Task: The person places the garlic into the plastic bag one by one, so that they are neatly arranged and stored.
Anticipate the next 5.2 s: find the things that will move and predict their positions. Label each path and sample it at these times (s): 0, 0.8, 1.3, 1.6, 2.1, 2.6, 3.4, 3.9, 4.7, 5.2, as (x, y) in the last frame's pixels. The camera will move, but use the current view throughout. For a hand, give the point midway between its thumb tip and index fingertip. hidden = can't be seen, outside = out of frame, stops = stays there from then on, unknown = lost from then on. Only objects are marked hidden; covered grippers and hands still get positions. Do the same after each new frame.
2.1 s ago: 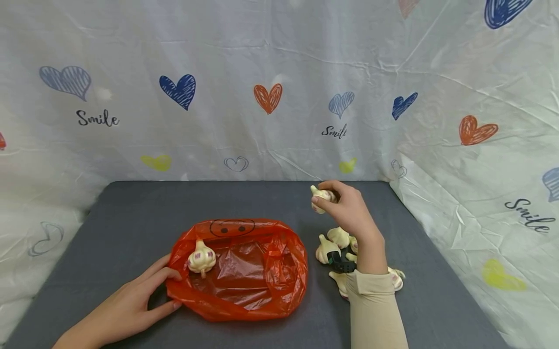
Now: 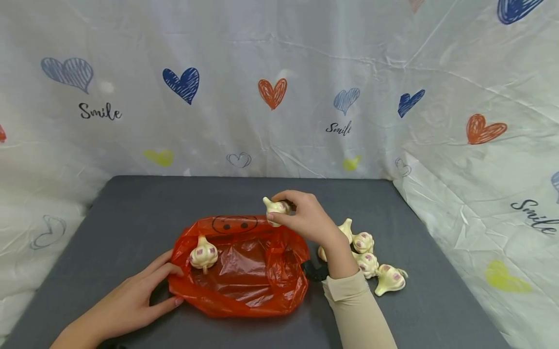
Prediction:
white garlic bulb with purple marks: (277, 211) (257, 224) (245, 233) (236, 239) (231, 246) (228, 253) stops
right hand: (267, 210) (247, 224) (235, 235) (226, 242) (219, 250) (215, 258) (217, 255) (216, 252) (230, 234) (253, 223)

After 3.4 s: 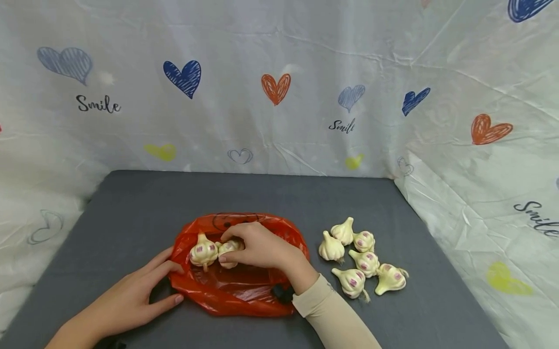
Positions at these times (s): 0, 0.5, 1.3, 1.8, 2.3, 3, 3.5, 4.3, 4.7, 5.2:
right hand: (218, 252) (216, 250) (231, 232) (254, 221) (279, 221) (324, 222) (338, 230) (359, 245) (364, 251) (372, 264)

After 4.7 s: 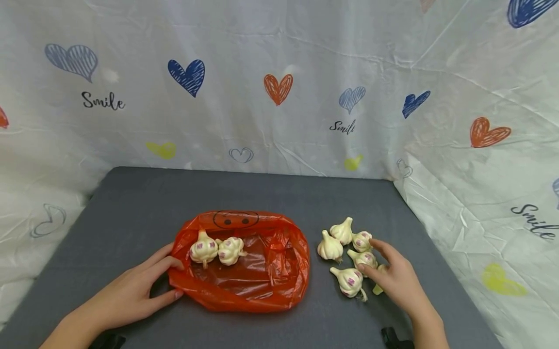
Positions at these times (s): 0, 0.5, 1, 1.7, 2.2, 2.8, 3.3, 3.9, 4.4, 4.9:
long-stemmed white garlic bulb: (381, 281) (381, 281) (392, 282) (389, 283) (390, 282) (396, 267) (394, 252) (369, 233) (345, 219) (324, 211)
right hand: (362, 251) (370, 263) (380, 273) (380, 277) (381, 277) (388, 261) (386, 242) (363, 226) (344, 214) (323, 206)

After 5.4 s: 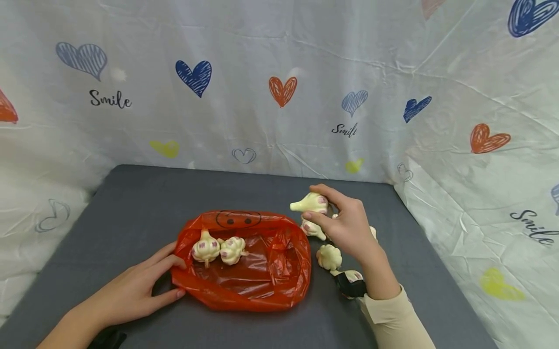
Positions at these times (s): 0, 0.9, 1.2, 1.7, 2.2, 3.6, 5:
long-stemmed white garlic bulb: (313, 205) (276, 208) (268, 213) (263, 221) (257, 230) (251, 246) (252, 253)
right hand: (305, 202) (266, 208) (258, 212) (253, 220) (246, 230) (241, 248) (247, 238)

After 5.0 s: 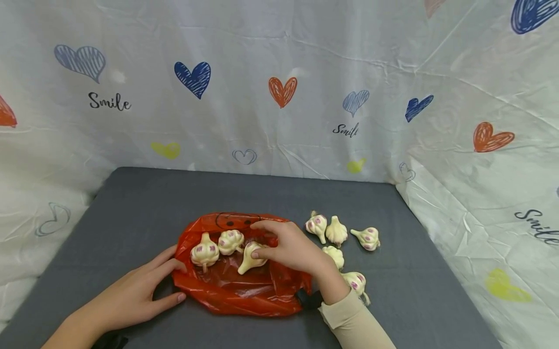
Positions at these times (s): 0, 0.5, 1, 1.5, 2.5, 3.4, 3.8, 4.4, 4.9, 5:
right hand: (248, 240) (257, 231) (271, 220) (292, 207) (298, 207) (301, 220) (301, 228) (303, 234) stops

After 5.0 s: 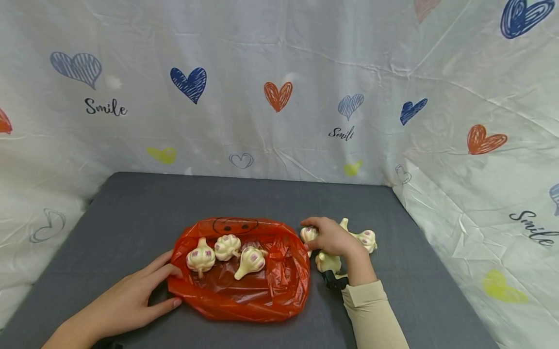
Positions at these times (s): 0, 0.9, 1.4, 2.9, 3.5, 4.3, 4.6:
white garlic bulb with purple marks: (309, 236) (310, 229) (311, 226) (295, 227) (287, 231) (279, 237) (277, 239)
right hand: (300, 236) (300, 228) (301, 224) (285, 227) (277, 232) (269, 239) (266, 241)

